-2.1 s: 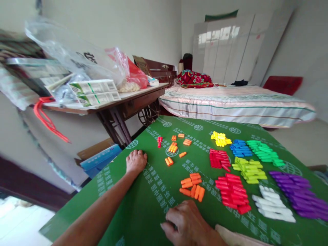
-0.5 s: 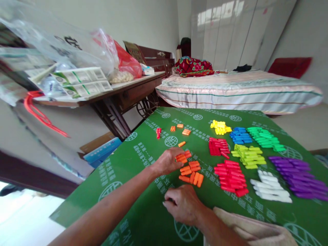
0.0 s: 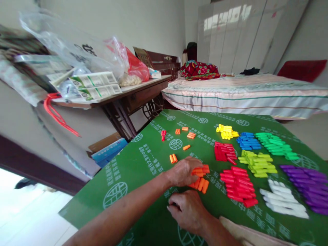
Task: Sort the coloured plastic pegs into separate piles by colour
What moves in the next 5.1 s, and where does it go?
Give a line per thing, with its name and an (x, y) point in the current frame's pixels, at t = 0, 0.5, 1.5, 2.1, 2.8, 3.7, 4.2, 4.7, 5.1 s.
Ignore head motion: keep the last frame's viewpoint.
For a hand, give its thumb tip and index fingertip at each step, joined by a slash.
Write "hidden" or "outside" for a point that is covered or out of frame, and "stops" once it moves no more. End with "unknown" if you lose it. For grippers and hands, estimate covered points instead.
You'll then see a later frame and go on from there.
single orange peg: (187, 147) (186, 147) (189, 166) stops
pair of orange pegs: (173, 159) (174, 158) (175, 157) (181, 169) stops
three orange pegs: (192, 135) (192, 135) (192, 135) (192, 135) (192, 134) (200, 162) stops
small bunch of orange pegs: (181, 130) (181, 130) (181, 130) (181, 130) (181, 130) (181, 130) (184, 128) (190, 139) (185, 147)
left hand: (197, 178)/(206, 174) (187, 152)/(187, 150) (178, 161)/(175, 160) (184, 158)/(181, 159) (193, 140)/(193, 136) (200, 153)/(196, 151) (187, 132)/(185, 126) (190, 143)/(190, 142) (186, 146)/(185, 147)

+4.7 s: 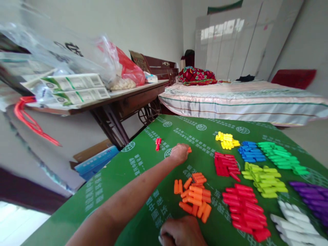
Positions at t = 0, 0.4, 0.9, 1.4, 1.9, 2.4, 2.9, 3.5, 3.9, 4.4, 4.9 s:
small bunch of orange pegs: (188, 150) (183, 159) (186, 170) (186, 178) (188, 179) (188, 179) (188, 179) hidden hidden hidden hidden
small bunch of red pegs: (158, 143) (158, 143) (158, 143) (158, 143) (158, 143) (168, 146) (178, 149) (242, 185) (238, 181) (229, 184) (230, 204)
left hand: (188, 153)/(188, 152) (183, 158)/(182, 159) (189, 169)/(188, 169) (186, 181)/(188, 180) (170, 158)/(170, 155) (165, 141)/(163, 140) (180, 152)/(180, 149) (246, 194)/(244, 192) (248, 187)/(242, 184) (241, 184)/(241, 183) (235, 197)/(243, 189)
right hand: (164, 239)/(162, 243) (164, 235)/(163, 244) (165, 234)/(164, 244) (166, 236)/(163, 245) (165, 238)/outside (163, 235)/(165, 243) (162, 232)/(164, 240) (162, 232)/(166, 237) (162, 231)/(166, 236) (162, 230)/(166, 234) (164, 227)/(164, 224)

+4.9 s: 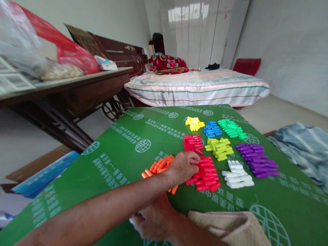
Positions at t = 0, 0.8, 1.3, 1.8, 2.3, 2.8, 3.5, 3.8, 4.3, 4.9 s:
left hand: (195, 170)/(201, 163) (115, 195)/(115, 183) (112, 217)/(110, 200) (110, 218)/(110, 199) (110, 218)/(109, 199) (110, 217)/(109, 199) (111, 219)/(110, 200) (112, 217)/(110, 199) (113, 216)/(111, 198) (134, 209)/(128, 185)
right hand: (133, 217)/(134, 214) (134, 221)/(134, 225) (133, 235)/(137, 227) outside outside/(236, 229) outside/(235, 229) outside/(236, 230) outside/(237, 228) stops

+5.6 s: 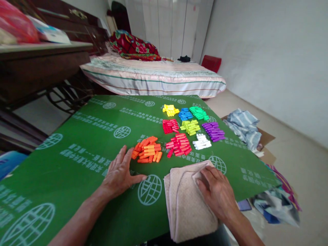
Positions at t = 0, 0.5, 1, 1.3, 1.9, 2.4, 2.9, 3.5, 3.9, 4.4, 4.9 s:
pile of orange pegs: (148, 150) (148, 152) (149, 154) (150, 154) (155, 154) (151, 152) (150, 156) (149, 157) (143, 161) (147, 159) (151, 157)
pile of bright red pegs: (180, 145) (180, 145) (180, 145) (180, 145) (179, 159) (175, 164) (171, 166) (179, 163) (181, 167) stops
pile of dark red pegs: (171, 126) (171, 126) (171, 126) (171, 126) (166, 129) (154, 126) (154, 123) stops
pile of white pegs: (202, 142) (202, 142) (202, 142) (199, 145) (183, 151) (191, 152) (191, 152) (180, 148) (157, 147) (123, 158) (121, 149)
pile of purple pegs: (213, 132) (213, 132) (211, 134) (203, 133) (180, 139) (152, 142) (121, 142) (121, 142) (130, 142) (105, 140) (105, 140)
pile of lime pegs: (190, 127) (190, 127) (190, 127) (190, 127) (177, 127) (171, 124) stops
left hand: (144, 174)/(132, 149) (142, 177)/(133, 151) (143, 180)/(136, 152) (147, 178)/(141, 151) (157, 173)/(148, 151) (148, 162)/(144, 147) (150, 168)/(150, 152) (156, 175)/(155, 156) (158, 178)/(159, 162) (166, 159)/(168, 150) (155, 138)/(150, 136)
right hand: (201, 180)/(201, 172) (202, 148)/(206, 137) (215, 126)/(219, 125) (205, 129)/(207, 127) (180, 127)/(183, 124) (151, 132)/(153, 130) (136, 139)/(137, 131) (186, 154)/(180, 144) (155, 147)/(150, 137) (140, 142)/(137, 134) (186, 138)/(186, 131)

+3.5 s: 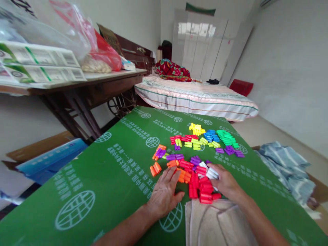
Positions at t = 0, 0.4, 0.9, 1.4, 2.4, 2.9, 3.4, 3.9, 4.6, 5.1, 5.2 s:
pile of dark red pegs: (183, 139) (183, 139) (183, 139) (183, 139) (183, 139) (183, 139) (183, 139) (183, 139) (175, 135) (172, 133) (172, 133)
pile of white pegs: (208, 171) (185, 163) (157, 167) (158, 158) (163, 150) (163, 150) (163, 150) (155, 157) (144, 158) stops
pile of purple pegs: (172, 156) (166, 153) (138, 150) stops
pile of lime pegs: (197, 143) (197, 143) (197, 143) (197, 143) (197, 143) (187, 149) (203, 164) stops
pile of green pegs: (228, 139) (228, 139) (228, 139) (228, 139) (218, 145) (205, 145) (211, 151) stops
pile of blue pegs: (212, 136) (212, 136) (212, 136) (212, 136) (203, 138) (196, 132) (185, 145) (195, 142) (197, 148) stops
pile of yellow pegs: (197, 129) (197, 129) (197, 129) (197, 129) (197, 129) (197, 129) (197, 129) (187, 130) (168, 158) (168, 169) (171, 141)
left hand: (179, 193)/(180, 172) (181, 197)/(185, 180) (191, 179)/(193, 169) (183, 153)/(178, 149) (177, 153)/(176, 141) (177, 136)/(175, 139) (179, 139)/(176, 137) (184, 171)/(183, 162) (171, 142)/(169, 138) (181, 160)/(179, 150) (184, 166)/(182, 154)
right hand: (212, 180)/(205, 166) (182, 162)/(178, 151) (174, 155)/(171, 147) (215, 162)/(214, 153) (208, 135)/(211, 135) (187, 143)/(188, 142) (178, 126)/(179, 122) (185, 131)/(188, 130) (167, 156)/(166, 154) unknown

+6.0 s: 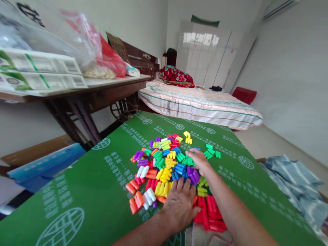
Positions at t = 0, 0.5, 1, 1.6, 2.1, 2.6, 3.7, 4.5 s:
pile of bright red pegs: (210, 213) (210, 213) (210, 213) (210, 213) (209, 214) (197, 216) stops
pile of white pegs: (143, 172) (146, 203) (137, 218) (137, 218) (137, 218) (151, 213) hidden hidden
pile of lime pegs: (203, 187) (203, 187) (203, 187) (203, 187) (200, 189) (174, 195) (184, 169) (159, 181)
pile of green pegs: (185, 159) (164, 162) (178, 163) (196, 165) (196, 165) (196, 165) (201, 161) (167, 171)
pile of blue pegs: (180, 172) (177, 178) (163, 193) (161, 194) (161, 194) (160, 184) (123, 187) (123, 187)
pile of yellow pegs: (165, 178) (165, 178) (157, 202) (158, 212) (158, 212) (164, 224) (174, 200) (179, 192)
left hand: (203, 210)/(196, 188) (150, 177)/(139, 166) (164, 160)/(163, 160) (171, 170)/(170, 163) (130, 229)/(135, 200) (154, 222)/(157, 200) (173, 242)/(177, 213) (194, 222)/(191, 200)
right hand: (186, 151)/(188, 150) (174, 157)/(176, 157) (160, 174)/(162, 169) (176, 185)/(175, 172) (216, 208)/(214, 183) (181, 185)/(178, 170) (209, 148)/(213, 147) (172, 165)/(172, 158)

